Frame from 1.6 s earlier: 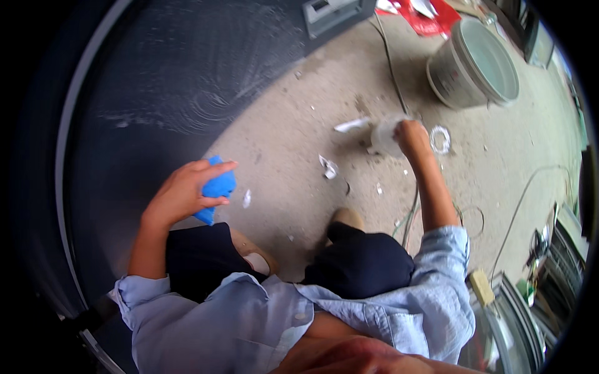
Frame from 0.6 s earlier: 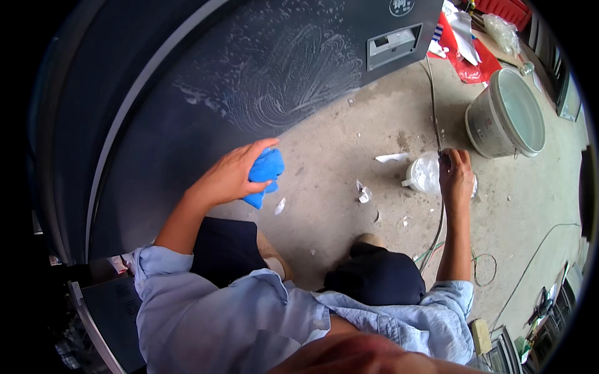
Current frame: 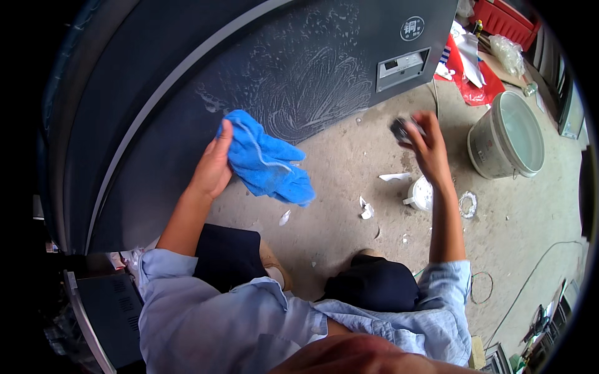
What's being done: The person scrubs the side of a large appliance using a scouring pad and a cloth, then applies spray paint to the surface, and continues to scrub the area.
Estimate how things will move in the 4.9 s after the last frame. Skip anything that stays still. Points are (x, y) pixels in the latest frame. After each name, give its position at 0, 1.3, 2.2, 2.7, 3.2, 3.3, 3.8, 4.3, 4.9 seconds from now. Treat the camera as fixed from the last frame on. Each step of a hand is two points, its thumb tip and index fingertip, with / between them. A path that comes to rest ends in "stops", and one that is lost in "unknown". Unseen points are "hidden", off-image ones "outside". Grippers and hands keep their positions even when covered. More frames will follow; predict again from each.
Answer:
blue cloth: (265, 161) (280, 210) (286, 216) (287, 218) (287, 226) (288, 227) (288, 230) (284, 232) (288, 227)
steel wool scouring pad: (403, 130) (299, 62) (307, 93) (305, 86) (257, 87) (242, 79) (218, 92) (268, 90) (315, 127)
left hand: (230, 123)/(251, 125) (280, 196)/(276, 201) (289, 214)/(281, 214) (292, 219)/(282, 219) (291, 235)/(283, 230) (289, 237)/(282, 231) (287, 242)/(278, 235) (284, 246)/(278, 240) (286, 240)/(280, 233)
right hand: (407, 125)/(412, 118) (305, 76)/(295, 65) (320, 99)/(312, 96) (313, 98)/(301, 92) (276, 108)/(262, 103) (268, 102)/(252, 97) (242, 116)/(226, 109) (286, 109)/(275, 101) (315, 132)/(307, 130)

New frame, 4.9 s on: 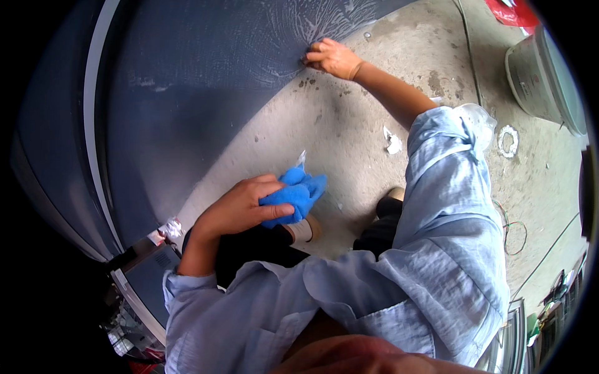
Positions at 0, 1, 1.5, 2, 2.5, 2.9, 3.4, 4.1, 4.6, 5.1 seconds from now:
blue cloth: (293, 194) (291, 188) (289, 192) (283, 197) (283, 193) (283, 198) (274, 208) (270, 217) (274, 213) (272, 211)
steel wool scouring pad: (310, 55) (280, 53) (279, 51) (301, 17) (369, 5) (371, 22) (313, 62) (295, 82) (285, 88) (286, 82)
left hand: (291, 214)/(286, 201) (288, 206)/(283, 197) (285, 212)/(281, 200) (280, 218)/(276, 207) (277, 213)/(273, 203) (276, 221)/(275, 207) (270, 234)/(268, 218) (266, 241)/(264, 225) stops
right hand: (311, 61)/(300, 60) (293, 52)/(273, 54) (292, 51)/(273, 53) (316, 26)/(302, 26) (359, 21)/(352, 8) (366, 27)/(368, 22) (300, 69)/(303, 65) (296, 78)/(299, 75) (285, 86)/(288, 82) (288, 79)/(291, 75)

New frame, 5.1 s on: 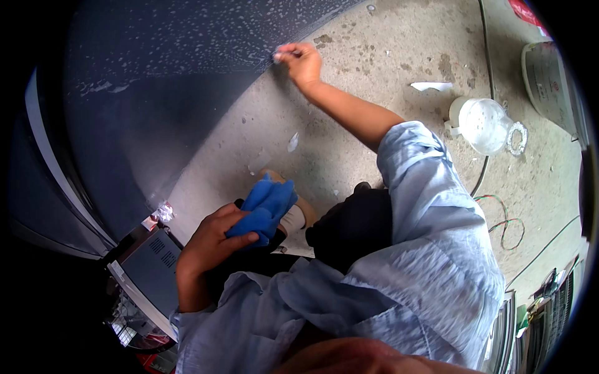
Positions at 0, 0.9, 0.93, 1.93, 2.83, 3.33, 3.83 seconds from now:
blue cloth: (264, 209) (262, 209) (263, 208) (186, 145) outside outside (292, 5)
steel wool scouring pad: (278, 56) (275, 61) (274, 62) (319, 26) (359, 40) (386, 48) (419, 58)
left hand: (258, 239)/(255, 220) (253, 238)/(250, 219) (252, 238)/(249, 220) (124, 195)/(142, 160) outside unknown
right hand: (281, 52)/(285, 49) (277, 61)/(278, 57) (278, 59)/(279, 55) (318, 23)/(322, 15) (361, 37)/(364, 31) (389, 46)/(392, 40) (421, 58)/(424, 50)

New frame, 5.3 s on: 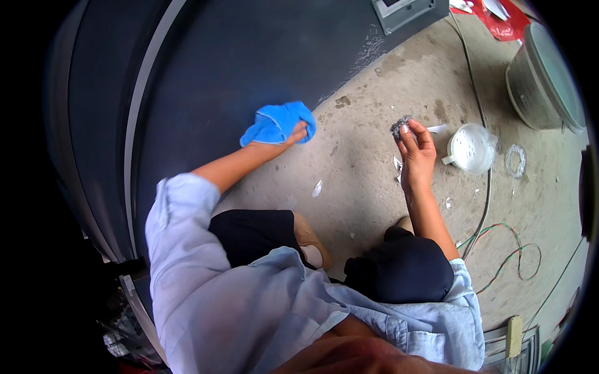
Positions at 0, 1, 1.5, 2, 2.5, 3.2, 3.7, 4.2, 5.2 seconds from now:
blue cloth: (278, 123) (372, 58) (315, 108) (271, 142) (247, 52) (289, 127) (277, 68) (337, 80) (326, 82)
steel wool scouring pad: (402, 127) (419, 123) (414, 123) (405, 129) (391, 130) (398, 133) (389, 136) (403, 135) (413, 135)
left hand: (305, 131)/(304, 123) (392, 64)/(392, 58) (339, 109)/(335, 110) (289, 149)/(287, 148) (242, 51)/(271, 29) (294, 140)/(310, 127) (241, 54)/(251, 32) (328, 97)/(337, 67) (318, 95)/(335, 85)
right hand: (404, 127)/(408, 121) (421, 125)/(425, 119) (418, 124)/(420, 118) (409, 129)/(410, 123) (393, 132)/(394, 126) (402, 135)/(405, 128) (394, 136)/(396, 129) (407, 136)/(409, 129) (416, 136)/(418, 129)

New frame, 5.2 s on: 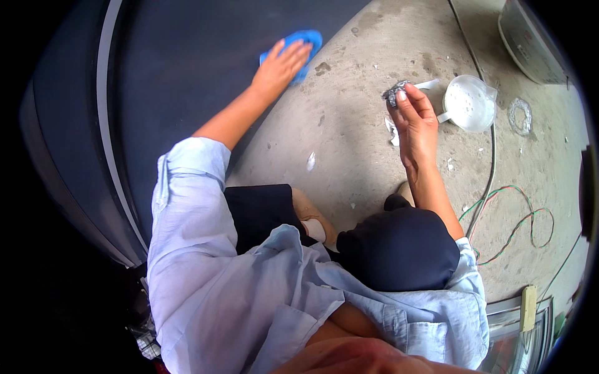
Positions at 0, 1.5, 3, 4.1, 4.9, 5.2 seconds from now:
blue cloth: (294, 51) (281, 141) (252, 164) (254, 163) (241, 156) (244, 156)
steel wool scouring pad: (395, 93) (335, 65) (292, 44) (268, 60) (320, 48) (322, 49)
left hand: (287, 66)/(303, 52) (274, 136)/(289, 124) (247, 166)/(256, 145) (249, 165)/(257, 142) (235, 157)/(240, 134) unknown
right hand: (398, 94)/(400, 86) (327, 62)/(329, 58) (280, 44)/(285, 45) (271, 56)/(276, 55) (313, 57)/(317, 54) (320, 55)/(320, 51)

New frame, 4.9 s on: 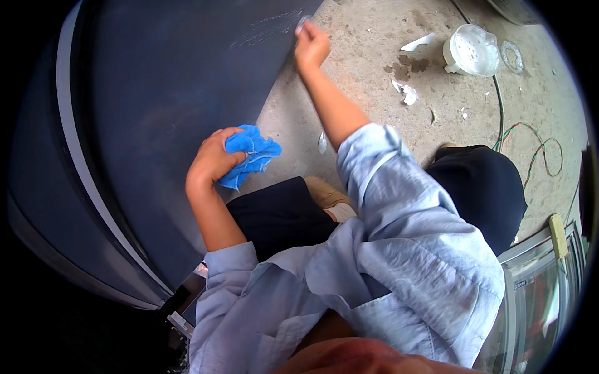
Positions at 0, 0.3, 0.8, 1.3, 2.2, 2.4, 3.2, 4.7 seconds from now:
blue cloth: (250, 154) (254, 154) (262, 154) (262, 156) (255, 162) stops
steel wool scouring pad: (303, 23) (306, 24) (298, 30) (289, 47) (279, 66) (282, 53) (270, 87) (277, 74)
right hand: (298, 34)/(301, 30) (305, 31)/(304, 27) (299, 35)/(297, 31) (294, 42)/(293, 41) (280, 63)/(281, 61) (279, 57)/(280, 55) (269, 81)/(271, 81) (277, 76)/(277, 76)

